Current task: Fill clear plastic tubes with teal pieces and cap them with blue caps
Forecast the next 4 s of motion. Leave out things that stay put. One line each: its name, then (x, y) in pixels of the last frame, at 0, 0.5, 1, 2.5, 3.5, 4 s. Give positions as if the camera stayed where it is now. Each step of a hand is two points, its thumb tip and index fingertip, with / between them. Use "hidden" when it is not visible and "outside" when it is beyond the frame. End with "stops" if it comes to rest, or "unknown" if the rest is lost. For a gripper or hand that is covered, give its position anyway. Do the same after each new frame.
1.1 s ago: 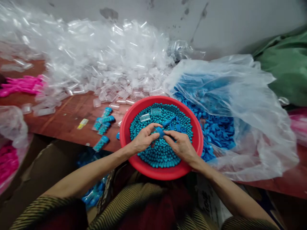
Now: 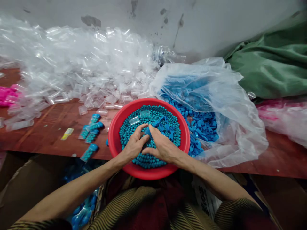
clear tube filled with teal beads: (145, 134) (146, 138) (94, 123) stops
blue plastic cap: (148, 131) (147, 135) (100, 123) stops
clear plastic tube: (134, 120) (134, 120) (134, 120) (147, 126) (143, 131) (142, 132)
left hand: (152, 135)/(150, 126) (153, 136)/(152, 133) (100, 123)/(100, 115) (156, 127)/(154, 126) (145, 132)/(142, 130) (149, 135)/(146, 131)
right hand: (144, 146)/(145, 125) (142, 150)/(144, 127) (155, 136)/(153, 134) (161, 136)/(162, 133) (152, 139)/(151, 140) (149, 131)/(145, 131)

